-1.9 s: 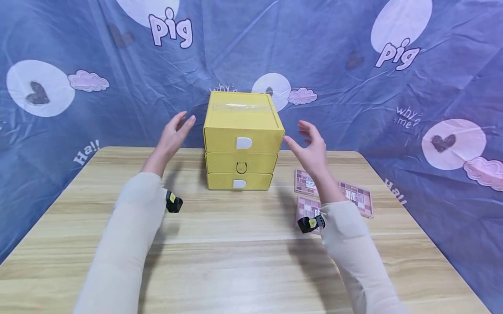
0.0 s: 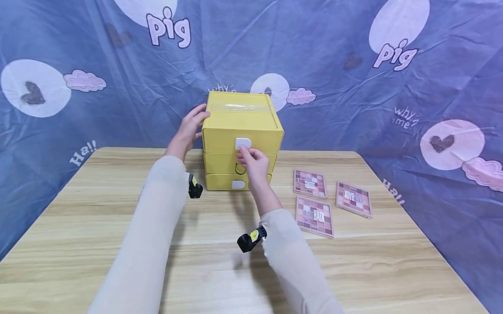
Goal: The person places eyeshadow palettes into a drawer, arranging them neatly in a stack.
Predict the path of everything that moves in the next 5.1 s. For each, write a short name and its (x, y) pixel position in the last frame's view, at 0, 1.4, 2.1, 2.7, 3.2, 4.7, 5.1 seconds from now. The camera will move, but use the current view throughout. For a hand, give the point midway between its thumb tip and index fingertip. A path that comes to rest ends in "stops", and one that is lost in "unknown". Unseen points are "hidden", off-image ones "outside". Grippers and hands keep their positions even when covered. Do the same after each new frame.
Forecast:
yellow top drawer with white handle: (242, 141) (244, 151) (246, 159) (247, 165) (246, 168) stops
right hand: (245, 149) (248, 170) (250, 182) (253, 195) (251, 205) (287, 215) (316, 215)

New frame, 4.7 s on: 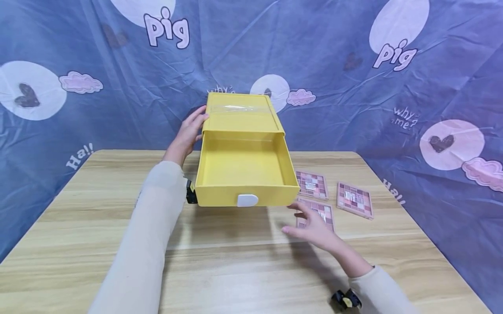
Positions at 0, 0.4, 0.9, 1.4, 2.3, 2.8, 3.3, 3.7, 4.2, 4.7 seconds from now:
pink eyeshadow palette: (315, 216) (315, 216) (315, 216) (314, 218) (316, 218) (320, 215) (326, 203) (332, 185) (334, 159) (321, 143)
right hand: (289, 218) (318, 217) (329, 219) (331, 221) (334, 221) (338, 217) (346, 205) (354, 187) (357, 161) (344, 144)

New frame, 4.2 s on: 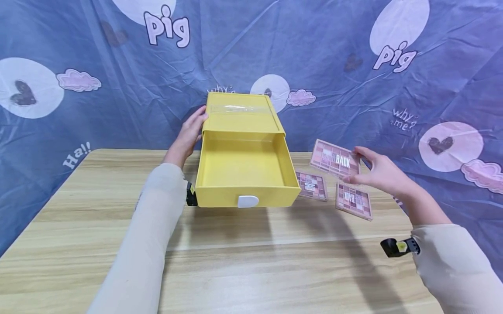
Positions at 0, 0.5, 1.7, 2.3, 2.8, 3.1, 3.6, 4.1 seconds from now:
pink eyeshadow palette: (335, 160) (323, 145) (243, 160) (229, 169) (227, 173) stops
right hand: (357, 163) (345, 145) (261, 157) (246, 165) (243, 170) (244, 170) (248, 156) (274, 132)

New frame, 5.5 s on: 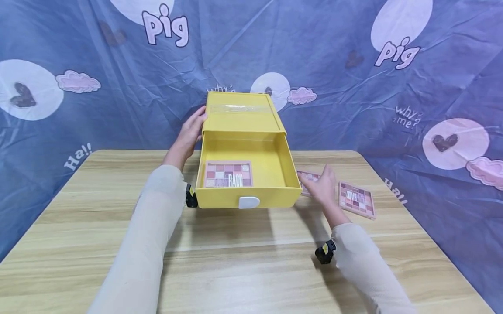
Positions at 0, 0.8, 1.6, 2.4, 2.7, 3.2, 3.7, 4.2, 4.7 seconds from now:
pink eyeshadow palette: (310, 183) (310, 183) (312, 183) (310, 183) (311, 179) (314, 166) (321, 151) (326, 136) (318, 125)
right hand: (321, 170) (319, 188) (320, 190) (322, 189) (326, 184) (327, 173) (338, 156) (342, 145) (333, 134)

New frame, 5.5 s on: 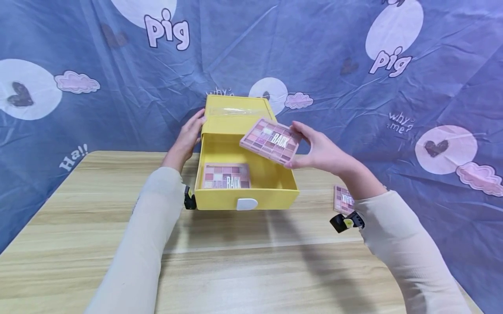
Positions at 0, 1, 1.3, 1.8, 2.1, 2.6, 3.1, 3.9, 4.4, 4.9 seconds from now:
pink eyeshadow palette: (271, 142) (234, 164) (230, 172) (225, 173) stops
right hand: (295, 142) (257, 163) (251, 168) (245, 173) (248, 161) (303, 137) (350, 157) (351, 204) (354, 208) (361, 213)

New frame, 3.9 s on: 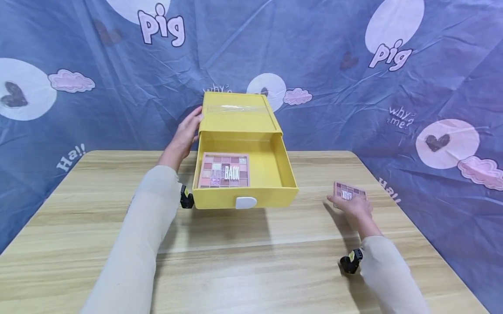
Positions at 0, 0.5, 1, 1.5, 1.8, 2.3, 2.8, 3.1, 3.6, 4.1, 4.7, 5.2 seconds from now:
pink eyeshadow palette: (350, 195) (350, 195) (353, 197) (348, 195) (345, 195) (345, 185) (346, 165) (341, 153) (331, 136) (311, 126) (281, 123) (247, 140)
right hand: (351, 201) (354, 204) (362, 210) (357, 207) (356, 204) (358, 196) (360, 176) (359, 163) (352, 150) (340, 132) (310, 131) (277, 142)

